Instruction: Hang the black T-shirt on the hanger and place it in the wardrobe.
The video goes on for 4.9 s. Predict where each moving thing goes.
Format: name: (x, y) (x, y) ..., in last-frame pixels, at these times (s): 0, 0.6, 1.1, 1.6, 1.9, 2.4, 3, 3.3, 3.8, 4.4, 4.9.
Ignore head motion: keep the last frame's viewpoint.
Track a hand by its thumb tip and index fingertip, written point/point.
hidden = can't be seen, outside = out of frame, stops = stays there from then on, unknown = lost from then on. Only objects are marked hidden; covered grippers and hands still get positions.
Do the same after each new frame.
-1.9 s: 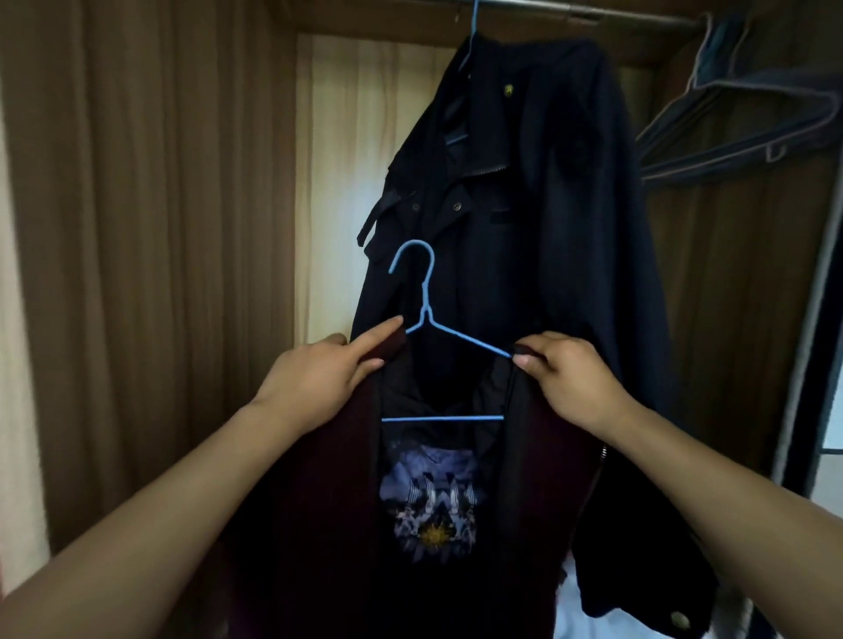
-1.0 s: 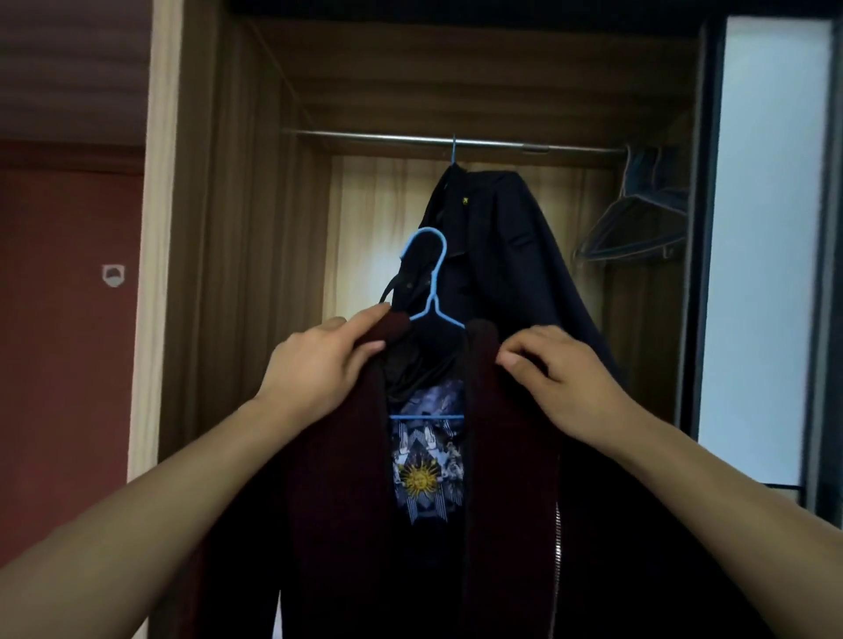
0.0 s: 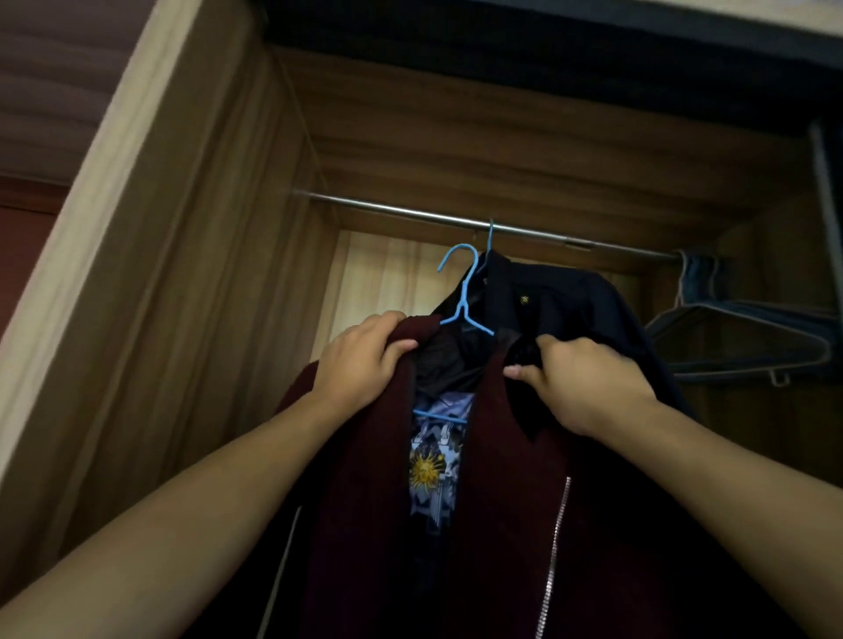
maroon zip jacket: (441, 494) (448, 381) (457, 377) (468, 392) (526, 403) (606, 418) (542, 405) (522, 416) (536, 442) (516, 430) (526, 434)
blue wire hanger: (464, 316) (454, 241) (453, 252) (465, 259) (529, 270) (578, 275) (529, 266) (519, 269) stops
left hand: (412, 338)/(405, 323) (425, 262)/(422, 260) (434, 274)/(432, 275) (453, 289)/(439, 275) (514, 304)/(495, 285) (562, 321)/(540, 300) (483, 312)/(485, 296) (476, 330)/(457, 300) (468, 357)/(453, 326) (488, 353)/(472, 314) (467, 343)/(447, 335)
right hand: (503, 360)/(542, 359) (477, 263)/(508, 267) (468, 267)/(494, 257) (484, 277)/(504, 256) (553, 292)/(575, 272) (612, 292)/(619, 266) (556, 280)/(571, 260) (546, 290)/(572, 275) (568, 359)/(602, 314) (526, 342)/(533, 311) (578, 329)/(591, 294)

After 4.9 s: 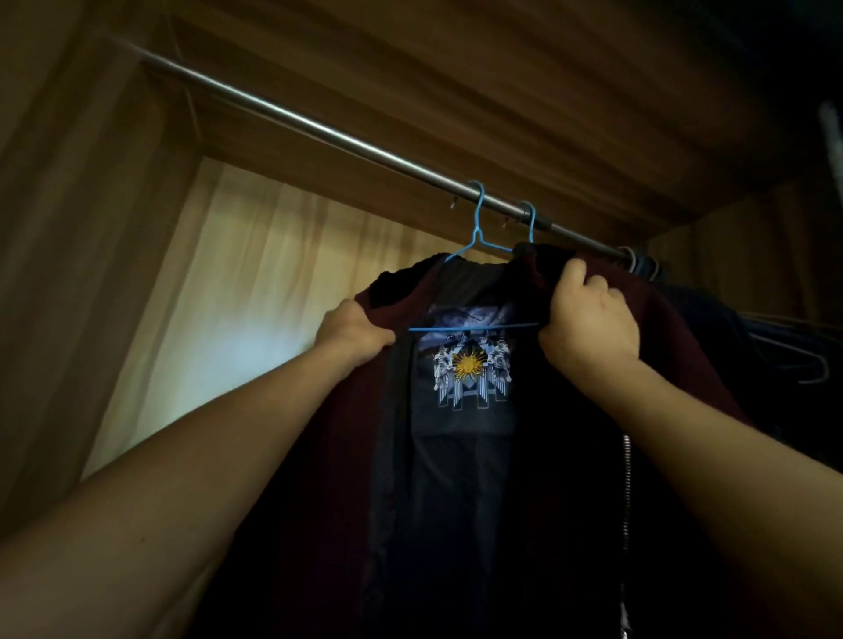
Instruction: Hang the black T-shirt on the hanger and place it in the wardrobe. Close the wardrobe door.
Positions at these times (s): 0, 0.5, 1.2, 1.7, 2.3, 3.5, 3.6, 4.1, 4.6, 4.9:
maroon zip jacket: (468, 461) (478, 445) (453, 455) (472, 517) (503, 553) (441, 526) (441, 526) (441, 526) hidden hidden
left hand: (395, 336)/(365, 323) (439, 276)/(419, 261) (443, 367)/(415, 324) (430, 575)/(429, 545) outside outside outside outside unknown
right hand: (554, 324)/(573, 279) (540, 260)/(540, 233) (455, 374)/(490, 303) (485, 617)/(488, 577) outside unknown

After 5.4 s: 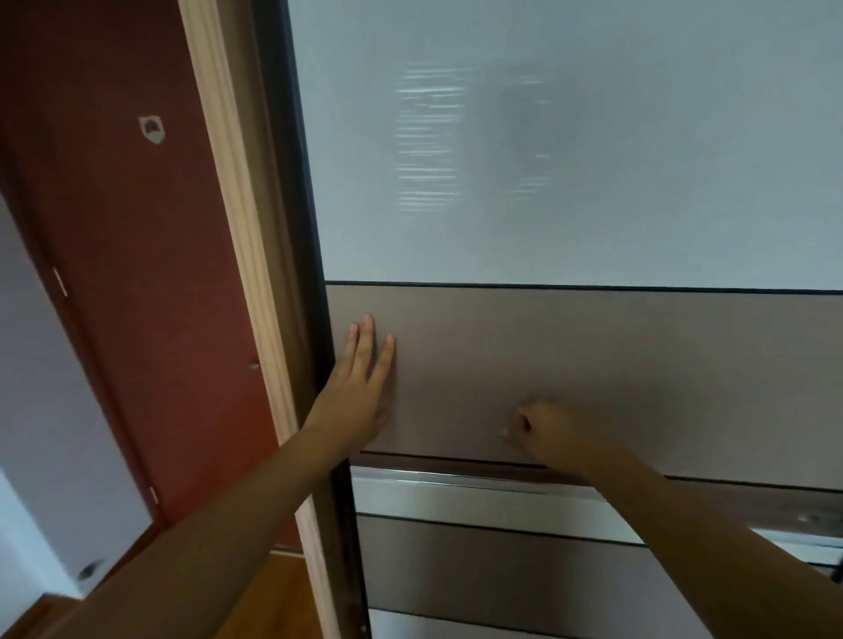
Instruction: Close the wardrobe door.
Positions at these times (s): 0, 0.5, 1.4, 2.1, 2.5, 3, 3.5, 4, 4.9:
white and brown sliding wardrobe door: (593, 375) (594, 378) (518, 343) stops
left hand: (385, 409)/(383, 336) (368, 406)/(365, 333) (749, 623)/(733, 582) outside outside outside outside outside (840, 579)/outside
right hand: (505, 429)/(532, 439) (494, 435)/(508, 438) outside outside outside outside outside outside outside

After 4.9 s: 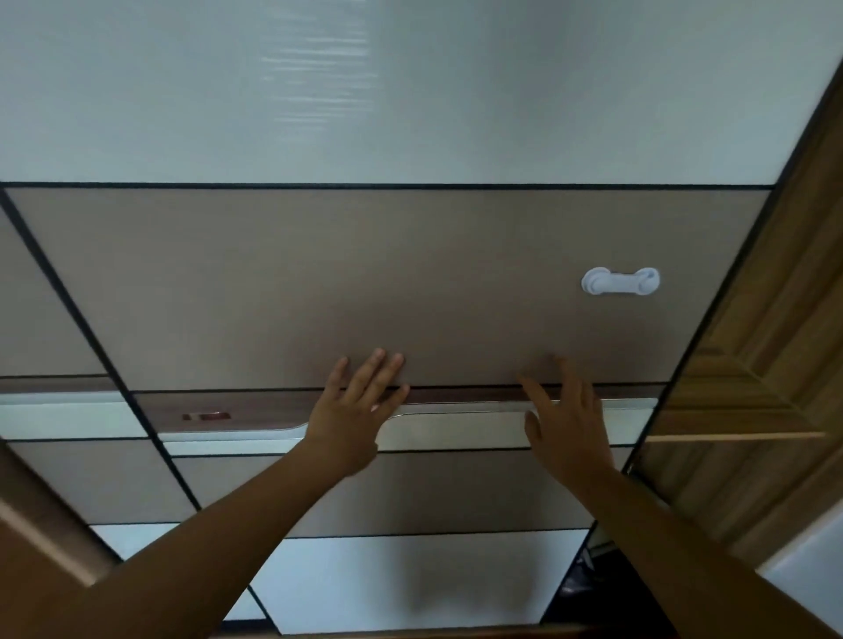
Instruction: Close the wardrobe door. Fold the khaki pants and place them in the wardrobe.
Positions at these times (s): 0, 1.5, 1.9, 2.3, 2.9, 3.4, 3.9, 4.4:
sliding wardrobe door with white latch: (395, 296) (165, 302) (175, 337) (175, 337) (175, 337) (175, 337) hidden hidden
left hand: (380, 437)/(405, 376) (226, 437)/(216, 385) (145, 554)/(129, 524) outside unknown
right hand: (535, 419)/(531, 374) (348, 403)/(346, 381) (282, 467)/(275, 450) (154, 618)/(137, 602) outside unknown

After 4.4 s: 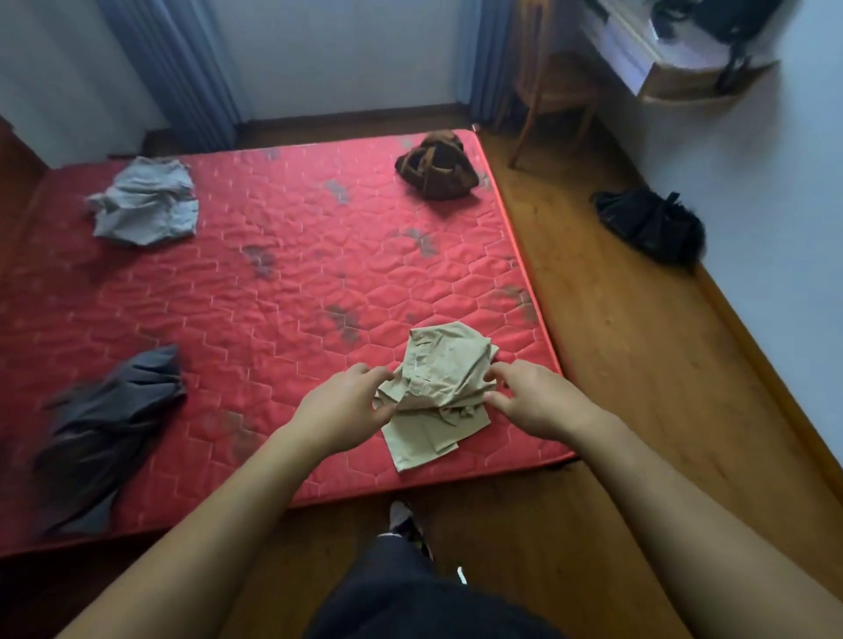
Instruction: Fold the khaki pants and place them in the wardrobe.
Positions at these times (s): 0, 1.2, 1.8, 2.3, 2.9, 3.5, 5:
khaki pants: (437, 390) (438, 386) (435, 382) (431, 343) (424, 275) (372, 237) (335, 199)
left hand: (395, 400)/(396, 370) (403, 415)/(403, 401) (406, 379)/(407, 379) (372, 340)/(366, 329) (283, 212)/(292, 216) (201, 133)/(216, 144) (212, 81)/(189, 86)
right hand: (485, 392)/(486, 376) (433, 362)/(420, 356) (451, 358)/(452, 352) (468, 285)/(479, 273) (463, 159)/(491, 145) (446, 94)/(463, 103) (346, 64)/(372, 68)

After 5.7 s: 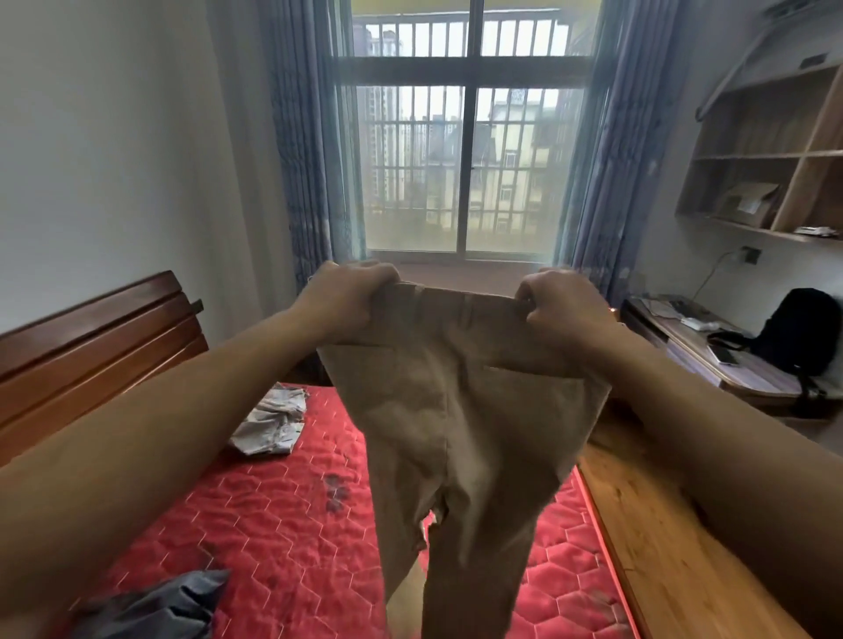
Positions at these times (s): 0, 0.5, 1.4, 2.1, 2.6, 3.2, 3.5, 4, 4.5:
khaki pants: (454, 441) (466, 456) (487, 475) (450, 494) (438, 496) (487, 497) (483, 482) (458, 443) (444, 453)
left hand: (363, 301)/(393, 286) (384, 331)/(410, 333) (459, 362)/(486, 314) (451, 363)/(436, 356) (433, 379)/(422, 366) (428, 429)/(419, 421) (420, 375)/(418, 370) (426, 287)/(419, 286) (451, 330)/(475, 232)
right hand: (535, 311)/(517, 307) (528, 334)/(515, 339) (503, 359)/(502, 358) (512, 398)/(529, 414) (515, 389)/(525, 406) (529, 371)/(525, 384) (529, 344)/(536, 368) (533, 287)/(534, 307) (473, 326)/(502, 276)

